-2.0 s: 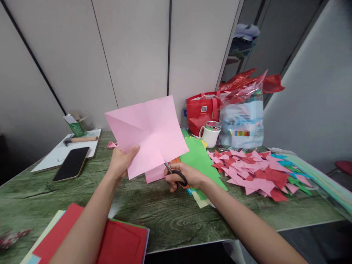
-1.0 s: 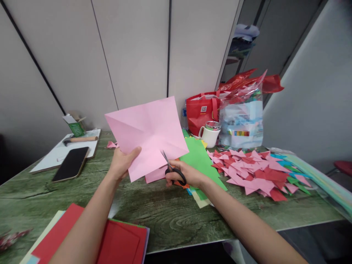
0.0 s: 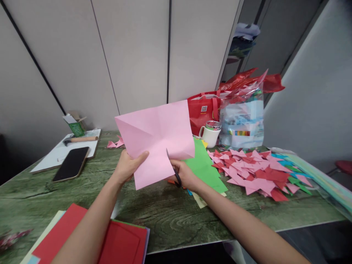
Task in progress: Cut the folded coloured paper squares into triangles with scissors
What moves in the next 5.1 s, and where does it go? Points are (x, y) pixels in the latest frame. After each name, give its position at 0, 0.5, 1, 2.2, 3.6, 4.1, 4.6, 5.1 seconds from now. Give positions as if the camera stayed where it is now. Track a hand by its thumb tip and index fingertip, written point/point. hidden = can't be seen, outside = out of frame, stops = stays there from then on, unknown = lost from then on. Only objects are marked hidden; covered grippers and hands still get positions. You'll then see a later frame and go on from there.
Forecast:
black-handled scissors: (177, 175) (177, 176) (177, 177) (177, 177) (174, 163) stops
creased pink paper sheet: (157, 141) (157, 141) (157, 141) (159, 143) (160, 145) (160, 145) (160, 147) (155, 155)
left hand: (148, 153)/(146, 146) (148, 154)/(147, 146) (148, 154)/(146, 147) (150, 155)/(148, 149) (152, 157)/(151, 152) (152, 157)/(151, 152) (152, 157)/(151, 153) (149, 153)/(148, 150)
right hand: (163, 181)/(163, 171) (163, 182)/(166, 172) (163, 181)/(167, 173) (164, 178)/(166, 170) (164, 175)/(163, 167) (164, 174)/(164, 167) (164, 173)/(164, 167) (162, 175)/(162, 169)

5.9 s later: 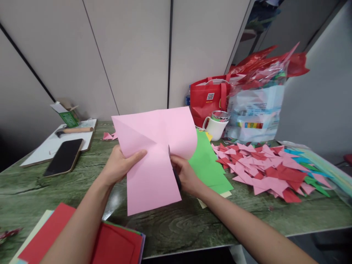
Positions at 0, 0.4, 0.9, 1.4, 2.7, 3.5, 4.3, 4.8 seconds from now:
black-handled scissors: (173, 166) (172, 163) (171, 160) (170, 157) (174, 163) (173, 162) (174, 166) (175, 166)
left hand: (145, 152)/(144, 146) (145, 153)/(143, 147) (145, 153)/(144, 148) (146, 153)/(145, 147) (148, 157)/(148, 153) stops

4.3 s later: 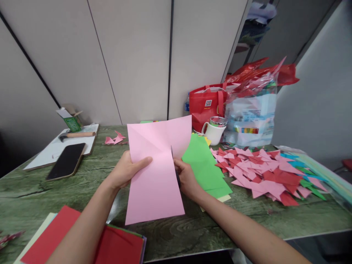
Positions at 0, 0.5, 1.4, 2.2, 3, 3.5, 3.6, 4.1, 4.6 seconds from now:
creased pink paper sheet: (156, 163) (155, 163) (156, 166) (155, 168) (155, 168) (155, 168) (155, 168) (155, 170) (155, 171)

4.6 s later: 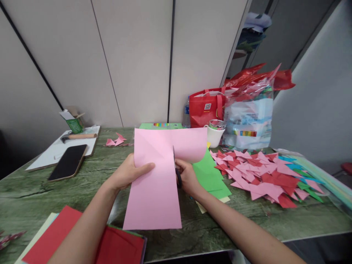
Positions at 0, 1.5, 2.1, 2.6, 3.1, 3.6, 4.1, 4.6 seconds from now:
creased pink paper sheet: (156, 172) (158, 174) (158, 177) (158, 177) (158, 177) (159, 177) (158, 178) (159, 181)
left hand: (155, 165)/(154, 159) (157, 165)/(156, 159) (159, 167)/(158, 162) (158, 168)/(158, 162) (158, 167)/(158, 162) (159, 167)/(158, 162) (160, 169)/(159, 163) (160, 171)/(160, 166)
right hand: (166, 173)/(166, 169) (169, 170)/(171, 172) (168, 170)/(167, 162) (169, 170)/(168, 166) (171, 170)/(171, 168) (170, 169)/(171, 168) (170, 169)/(170, 167) (170, 168)/(169, 160)

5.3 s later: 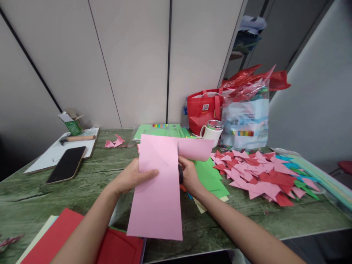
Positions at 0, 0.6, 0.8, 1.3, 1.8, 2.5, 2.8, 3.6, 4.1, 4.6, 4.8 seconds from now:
black-handled scissors: (180, 172) (181, 171) (181, 171) (182, 170) (182, 169) (179, 163) (194, 152) (178, 161) (172, 167) (177, 166) (177, 165)
creased pink paper sheet: (157, 182) (158, 182) (158, 183) (158, 186) (158, 186) (155, 159) (177, 147) (199, 157) stops
left hand: (159, 170)/(159, 167) (159, 171)/(160, 166) (159, 172)/(160, 166) (160, 174)/(161, 166) (161, 174)/(161, 168) (151, 153)/(150, 151) (150, 162)/(145, 150) (158, 185)/(158, 165) (159, 183)/(159, 167) (159, 180)/(158, 169) (159, 177)/(158, 171)
right hand: (169, 168)/(167, 160) (170, 167)/(168, 163) (170, 167)/(170, 164) (172, 164)/(169, 156) (172, 165)/(171, 160) (170, 164)/(173, 157) (190, 153)/(190, 147) (171, 161)/(169, 156) (167, 175)/(166, 160) (173, 169)/(169, 165) (172, 169)/(170, 164)

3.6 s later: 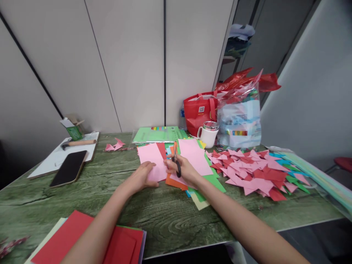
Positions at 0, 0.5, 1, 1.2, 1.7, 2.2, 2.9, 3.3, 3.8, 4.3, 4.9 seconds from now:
black-handled scissors: (176, 161) (170, 168) (175, 166) (175, 165) (177, 164) (165, 175) (176, 163) (188, 151) (194, 147) (192, 149) (173, 165)
creased pink paper sheet: (152, 161) (153, 161) (154, 161) (153, 161) (160, 155) (145, 155) (154, 168) (162, 156) (162, 149) (157, 138) (140, 124)
left hand: (157, 185)/(157, 166) (158, 183)/(158, 168) (159, 180)/(157, 170) (158, 177)/(157, 172) (155, 170)/(160, 160) (144, 151)/(149, 152) (153, 168)/(160, 161) (150, 158)/(151, 156) (147, 157)/(147, 157) (147, 158)/(148, 155) (138, 148)/(137, 152)
right hand: (169, 161)/(167, 157) (166, 175)/(165, 160) (171, 170)/(168, 165) (170, 169)/(169, 164) (171, 166)/(170, 161) (165, 180)/(159, 173) (170, 165)/(162, 161) (178, 153)/(182, 147) (186, 148)/(190, 144) (184, 150)/(187, 145) (167, 169)/(165, 163)

